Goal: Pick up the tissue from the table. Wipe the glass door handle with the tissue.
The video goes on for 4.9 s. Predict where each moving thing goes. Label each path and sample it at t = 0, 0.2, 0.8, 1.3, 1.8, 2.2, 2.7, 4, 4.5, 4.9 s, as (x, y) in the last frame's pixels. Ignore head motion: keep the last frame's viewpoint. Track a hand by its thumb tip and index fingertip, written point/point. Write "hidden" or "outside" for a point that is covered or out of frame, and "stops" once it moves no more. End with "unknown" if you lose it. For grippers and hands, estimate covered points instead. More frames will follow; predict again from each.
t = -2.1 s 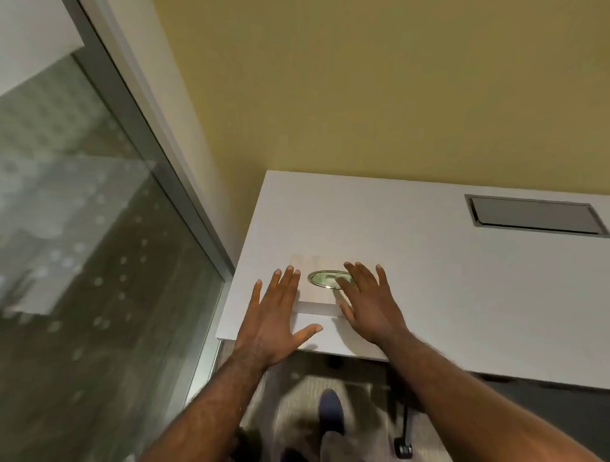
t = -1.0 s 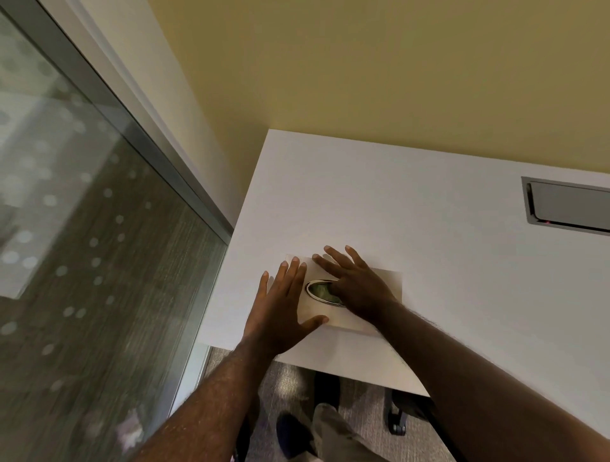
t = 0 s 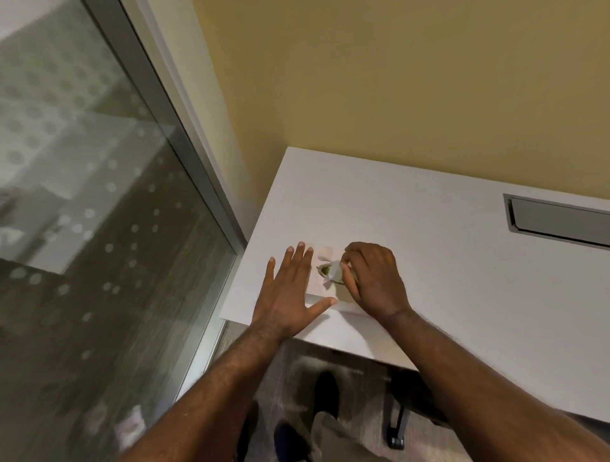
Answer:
white paper tissue: (331, 271) (311, 305) outside outside hidden hidden hidden hidden hidden hidden
left hand: (334, 295)/(308, 246) (320, 311)/(305, 269) outside/(203, 429) outside unknown
right hand: (345, 270)/(345, 263) (321, 305)/(320, 294) outside outside unknown

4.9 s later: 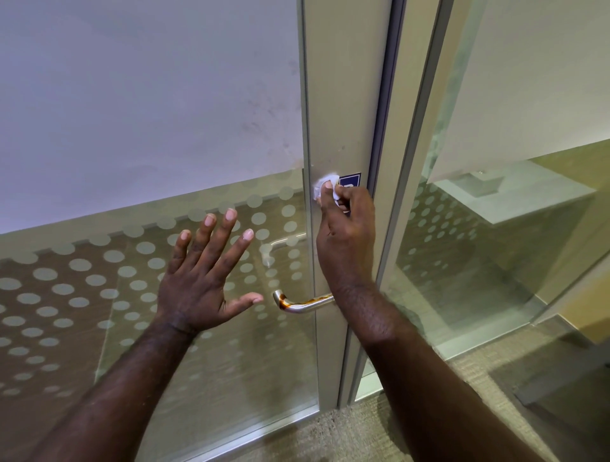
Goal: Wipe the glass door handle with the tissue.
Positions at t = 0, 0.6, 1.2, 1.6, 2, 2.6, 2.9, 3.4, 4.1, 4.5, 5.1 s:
white paper tissue: (327, 188) (329, 184) (327, 238) (327, 208) (320, 203) (347, 283) (348, 285) (346, 286) (346, 283) (348, 277) (342, 301)
right hand: (334, 205)/(329, 180) (311, 196)/(328, 176) (305, 245)/(327, 233) (308, 222)/(325, 202) (316, 223)/(330, 194) (358, 291)/(345, 280) (363, 292)/(343, 281) (363, 287)/(340, 274) (358, 290)/(337, 279) (352, 310)/(347, 295) (351, 293)/(331, 282)

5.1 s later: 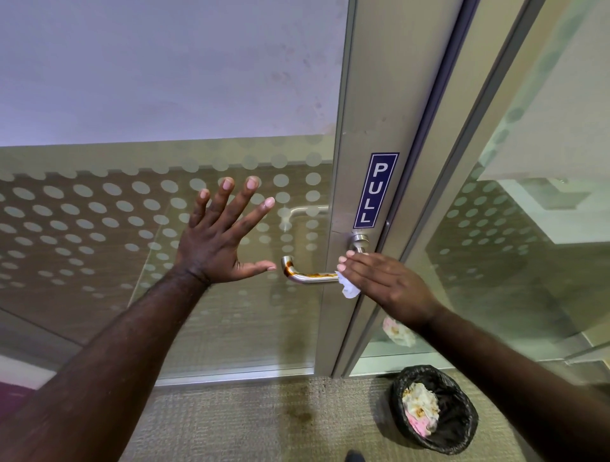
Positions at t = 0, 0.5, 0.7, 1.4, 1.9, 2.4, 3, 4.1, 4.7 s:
white paper tissue: (348, 284) (334, 275) (337, 280) (315, 277) (290, 273) (282, 260) (276, 260) (279, 263) (283, 271)
left hand: (277, 255)/(265, 190) (277, 257)/(265, 190) (277, 256)/(265, 190) (278, 257)/(265, 192) (276, 258)/(266, 195) (277, 258)/(266, 196) (272, 261)/(264, 198) (267, 266)/(265, 203) (269, 253)/(270, 205)
right hand: (360, 278)/(342, 262) (333, 277)/(338, 265) (349, 283)/(339, 259) (322, 282)/(319, 261) (280, 281)/(292, 259) (285, 263)/(288, 269) (279, 259)/(278, 265) (282, 288)/(281, 261) (288, 279)/(293, 258)

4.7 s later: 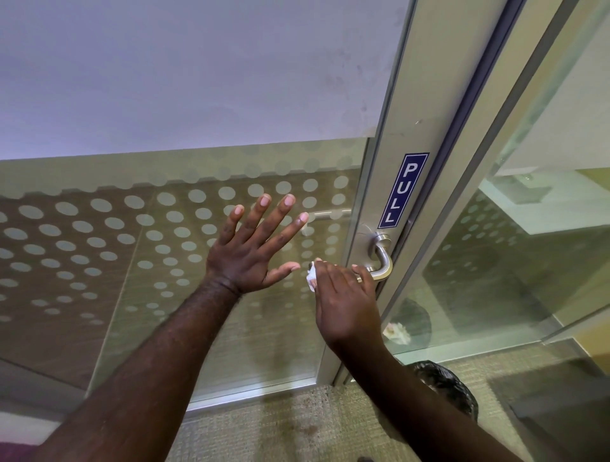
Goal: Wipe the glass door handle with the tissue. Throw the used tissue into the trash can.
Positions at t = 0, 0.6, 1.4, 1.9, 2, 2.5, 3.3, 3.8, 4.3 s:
white paper tissue: (313, 276) (335, 278) (363, 281) (393, 277) (374, 290) (315, 301) (508, 347) (513, 366) (489, 371)
left hand: (301, 258)/(302, 209) (296, 253)/(303, 211) (303, 261)/(303, 213) (303, 262)/(302, 213) (302, 262)/(301, 213) (301, 261)/(299, 211) (497, 357)/(502, 340) (501, 284)/(504, 265) (503, 289)/(499, 264)
right hand: (319, 284)/(321, 263) (308, 260)/(311, 270) (384, 277)/(371, 262) (395, 280)/(387, 287) (383, 283)/(369, 301) (321, 302)/(306, 312) (508, 352)/(511, 348) (515, 371)/(517, 361) (497, 386)/(492, 379)

